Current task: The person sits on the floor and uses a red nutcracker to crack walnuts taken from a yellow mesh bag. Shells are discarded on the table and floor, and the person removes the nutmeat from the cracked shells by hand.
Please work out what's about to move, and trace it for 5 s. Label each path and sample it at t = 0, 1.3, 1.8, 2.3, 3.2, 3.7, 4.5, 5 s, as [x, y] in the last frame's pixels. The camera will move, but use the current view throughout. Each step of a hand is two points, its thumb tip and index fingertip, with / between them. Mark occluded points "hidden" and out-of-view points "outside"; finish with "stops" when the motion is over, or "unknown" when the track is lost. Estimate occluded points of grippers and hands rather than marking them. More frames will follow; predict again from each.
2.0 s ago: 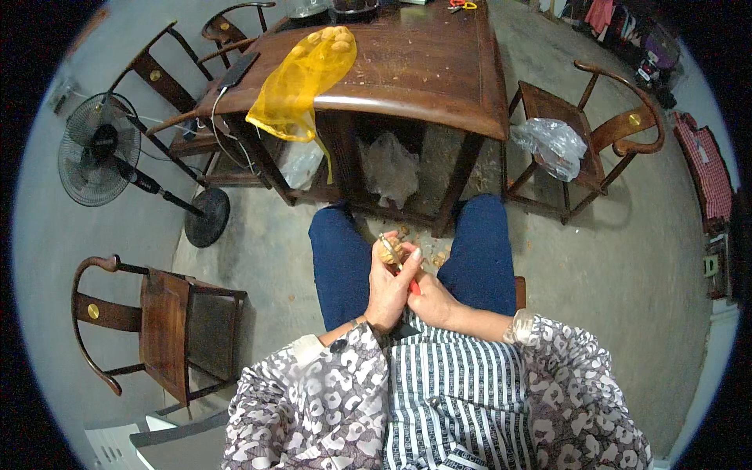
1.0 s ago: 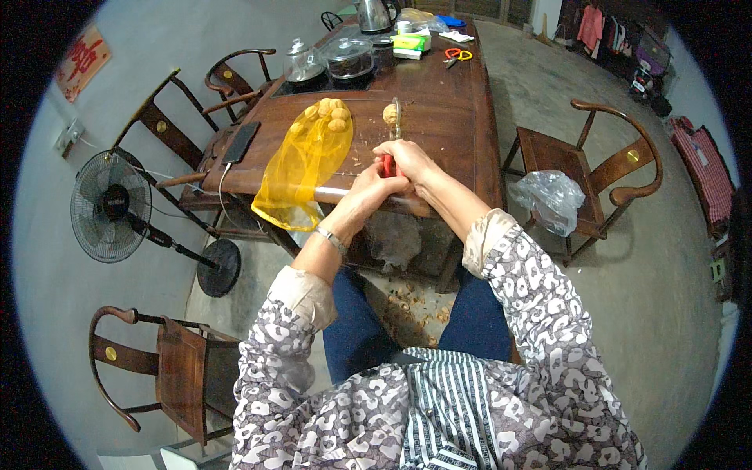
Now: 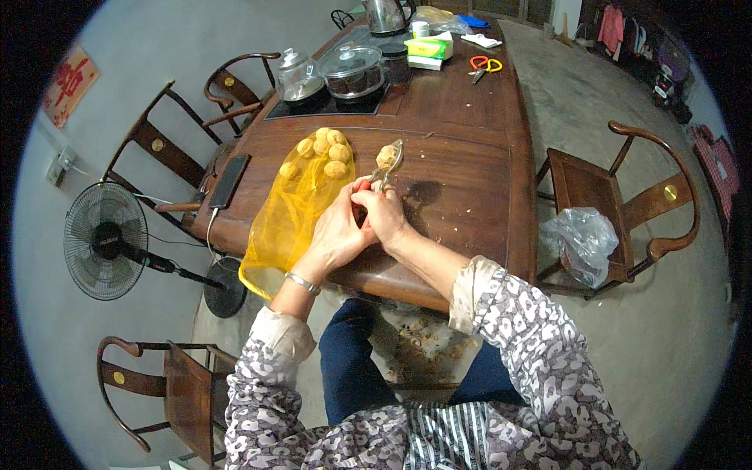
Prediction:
red-handled nutcracker: [374, 182] [372, 186] [372, 186] [371, 186] [371, 186] [364, 184] [388, 182] [388, 175]
walnut: [387, 156] [388, 156] [388, 156] [386, 155] [386, 156] [377, 152] [382, 140] [368, 153]
left hand: [380, 223]/[360, 182] [379, 216]/[353, 204] [377, 215]/[354, 204] [379, 214]/[355, 205] [379, 215]/[357, 205] [379, 232]/[359, 202] [384, 150]/[378, 136] [373, 160]/[371, 142]
right hand: [353, 193]/[351, 194] [358, 185]/[352, 196] [356, 185]/[352, 196] [357, 184]/[351, 194] [357, 184]/[352, 194] [354, 189]/[347, 196] [371, 184]/[361, 183] [379, 180]/[375, 180]

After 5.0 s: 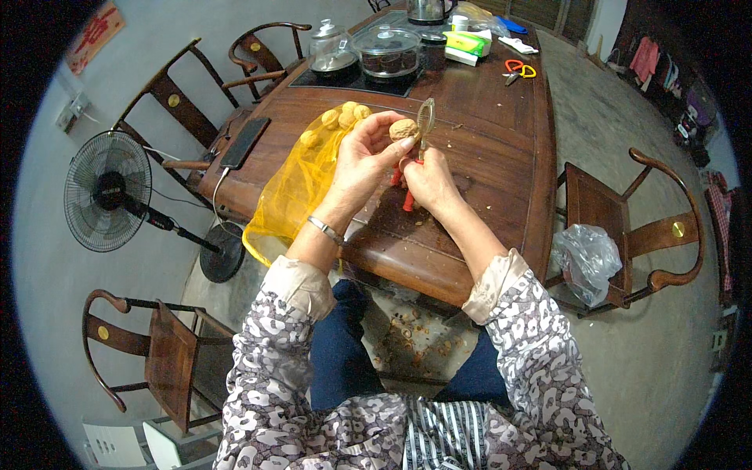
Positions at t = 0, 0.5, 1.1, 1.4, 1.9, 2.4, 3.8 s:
red-handled nutcracker: [415, 156] [421, 145] [411, 150] [404, 152] [399, 152] [396, 154] [408, 149]
walnut: [403, 129] [381, 123] [374, 119] [378, 120] [378, 120] [375, 123] [419, 125]
left hand: [407, 137]/[407, 118] [386, 131]/[380, 115] [375, 126]/[368, 108] [379, 128]/[368, 105] [379, 131]/[380, 106] [375, 132]/[383, 115] [408, 178]/[383, 137]
right hand: [405, 159]/[401, 159] [419, 150]/[420, 149] [406, 154]/[409, 130] [398, 155]/[402, 126] [393, 159]/[396, 132] [387, 160]/[395, 162] [393, 136]/[383, 151]

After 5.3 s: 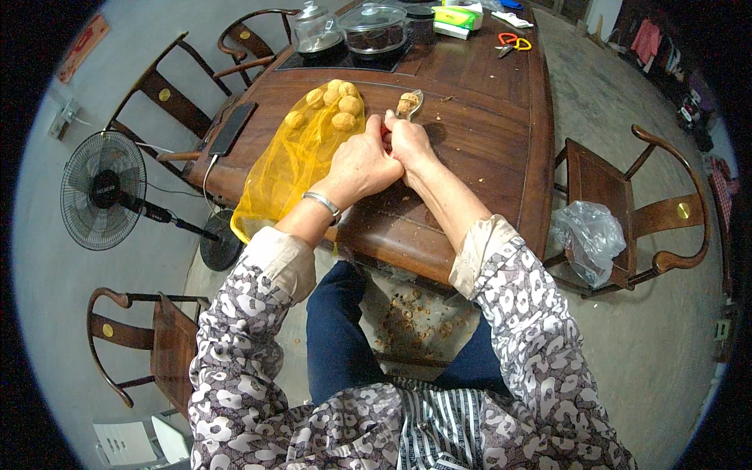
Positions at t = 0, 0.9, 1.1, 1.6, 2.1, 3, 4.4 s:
red-handled nutcracker: [397, 127] [394, 115] [392, 117] [394, 123] [399, 126] [396, 138] [443, 117]
walnut: [408, 103] [415, 91] [413, 91] [412, 99] [413, 101] [396, 99] [411, 124]
left hand: [396, 150]/[381, 124] [404, 141]/[375, 128] [404, 140]/[379, 123] [398, 149]/[374, 142] [398, 146]/[378, 145] [394, 105]/[389, 93] [377, 103]/[379, 100]
right hand: [386, 110]/[372, 129] [388, 105]/[378, 117] [385, 105]/[375, 120] [385, 113]/[376, 127] [385, 111]/[377, 128] [378, 125]/[374, 131] [424, 87]/[407, 110]

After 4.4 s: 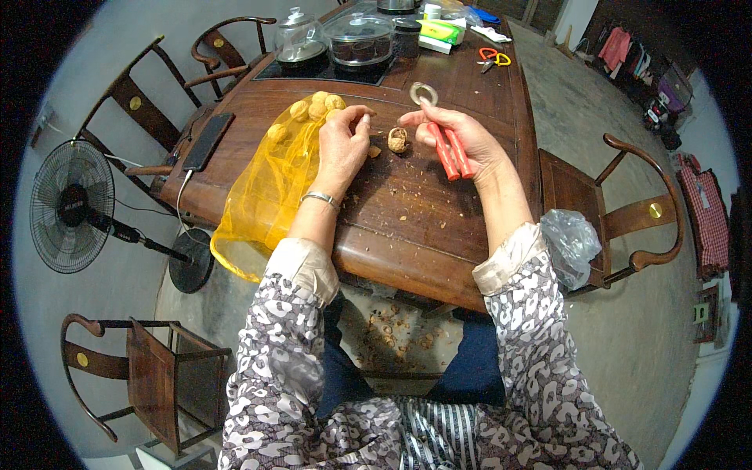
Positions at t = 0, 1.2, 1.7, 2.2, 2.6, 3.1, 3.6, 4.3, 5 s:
red-handled nutcracker: [442, 134] [475, 138] [494, 156] stops
walnut: [398, 140] [398, 140] [409, 139] [424, 127] [420, 128] [420, 129] [418, 125] [421, 117] [411, 118]
walnut shell fragment: [374, 152] [374, 152] [375, 150] [370, 175] [372, 222] hidden hidden hidden hidden
left hand: [367, 117]/[368, 113] [358, 120]/[361, 114] [369, 142]/[368, 129] [366, 165]/[368, 162] [337, 208]/[346, 202] [396, 267]/[395, 259] [395, 245]/[395, 233] [415, 125]/[414, 107] [400, 118]/[406, 108]
right hand: [421, 102]/[400, 125] [470, 131]/[470, 126] [404, 142]/[403, 122] [417, 127]/[421, 115] [412, 127]/[418, 117] [411, 126]/[416, 116] [409, 124]/[415, 116] [429, 103]/[413, 117] [422, 110]/[408, 117]

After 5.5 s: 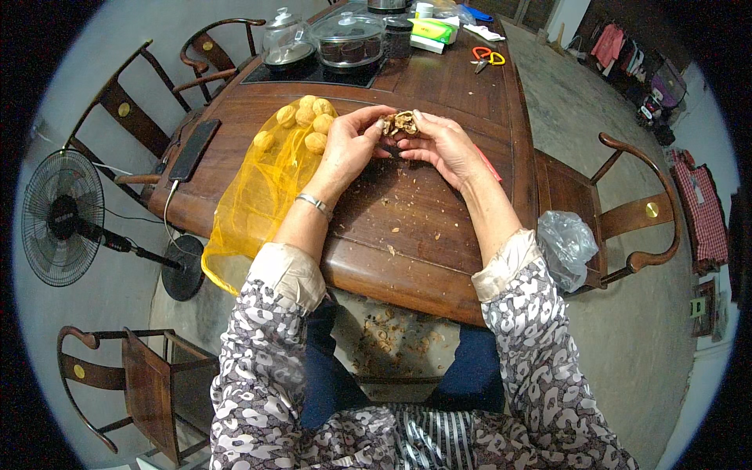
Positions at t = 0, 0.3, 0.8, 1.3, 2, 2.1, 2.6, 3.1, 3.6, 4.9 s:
walnut: [401, 122] [403, 124] [400, 129] [412, 123] [427, 129] [430, 130] [425, 131] [408, 133] [401, 132] [403, 140]
left hand: [385, 122]/[394, 111] [389, 124]/[398, 112] [390, 124]/[395, 117] [377, 120]/[381, 115] [408, 155]/[405, 150] [417, 166]/[411, 152] [388, 129]/[394, 131] [390, 130]/[387, 128] [394, 135]/[389, 133] [394, 133]/[391, 123]
right hand: [416, 112]/[399, 119] [416, 112]/[400, 118] [404, 126]/[402, 121] [414, 121]/[413, 114] [419, 120]/[417, 115] [422, 121]/[419, 116] [421, 119]/[415, 116] [413, 117]/[396, 121] [410, 119]/[393, 119] [405, 119]/[396, 133]

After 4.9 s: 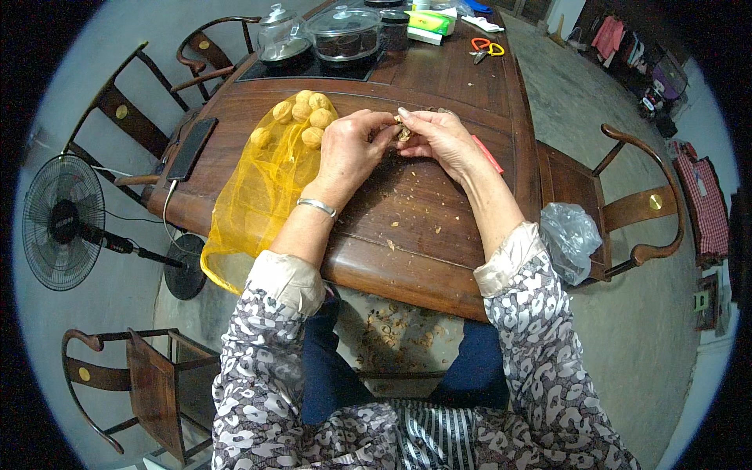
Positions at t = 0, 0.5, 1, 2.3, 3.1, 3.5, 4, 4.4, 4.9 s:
walnut: [402, 133] [408, 120] [404, 122] [401, 112] [399, 117] [401, 114] [400, 115] [398, 119] [394, 123]
left hand: [392, 126]/[389, 116] [393, 125]/[387, 127] [399, 128]/[393, 119] [396, 125]/[387, 116] [388, 120]/[383, 118] [356, 95]/[362, 94] [374, 108]/[375, 110] [387, 119]/[382, 117] [384, 120]/[375, 116]
right hand: [403, 111]/[394, 126] [415, 99]/[402, 118] [412, 98]/[397, 119] [414, 100]/[397, 106] [407, 108]/[396, 111] [412, 103]/[399, 110] [413, 102]/[398, 110] [406, 110]/[395, 114] [401, 113]/[394, 117]

